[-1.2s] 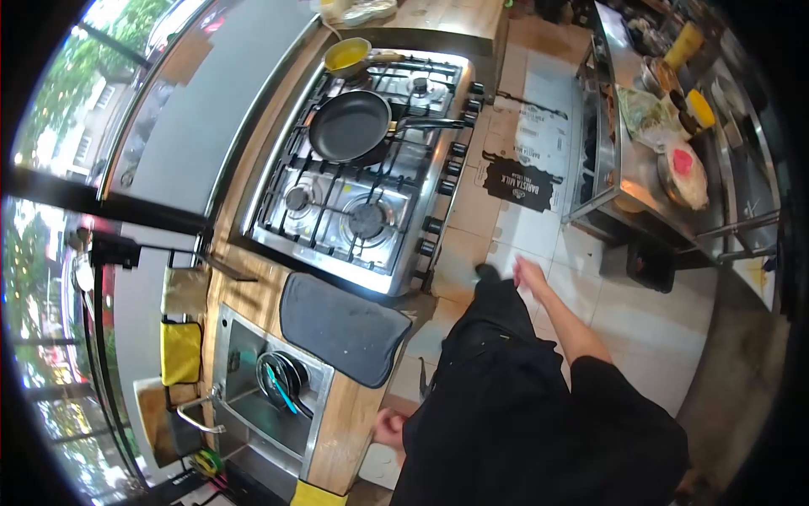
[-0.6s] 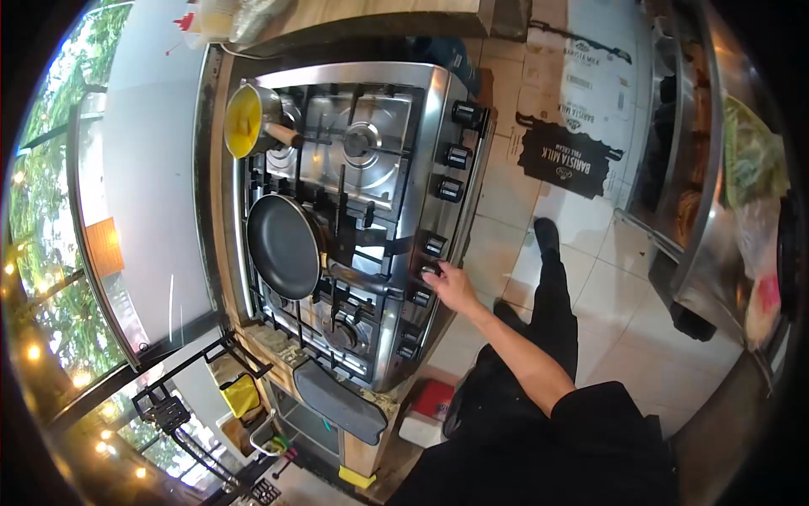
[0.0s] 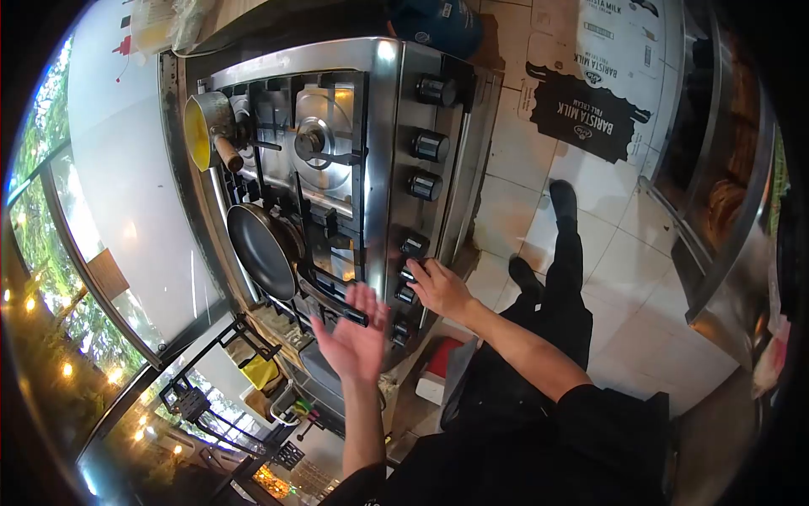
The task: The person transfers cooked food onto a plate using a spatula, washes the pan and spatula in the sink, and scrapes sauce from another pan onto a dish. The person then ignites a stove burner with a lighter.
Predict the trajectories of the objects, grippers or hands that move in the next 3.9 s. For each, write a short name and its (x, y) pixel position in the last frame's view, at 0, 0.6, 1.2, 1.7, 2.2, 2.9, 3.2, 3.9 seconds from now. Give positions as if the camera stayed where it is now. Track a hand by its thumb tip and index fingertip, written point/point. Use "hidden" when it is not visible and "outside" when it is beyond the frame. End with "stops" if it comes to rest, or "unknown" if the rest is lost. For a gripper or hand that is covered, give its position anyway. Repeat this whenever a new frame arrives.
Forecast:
left hand: (321, 303)/(357, 286) (311, 308)/(327, 297) (316, 332)/(346, 312) (307, 353)/(345, 323) (215, 121)/(245, 117) outside unknown
right hand: (412, 286)/(410, 262) (415, 285)/(410, 261) (426, 294)/(425, 262) (612, 269)/(624, 249) (631, 54)/(635, 43) unknown

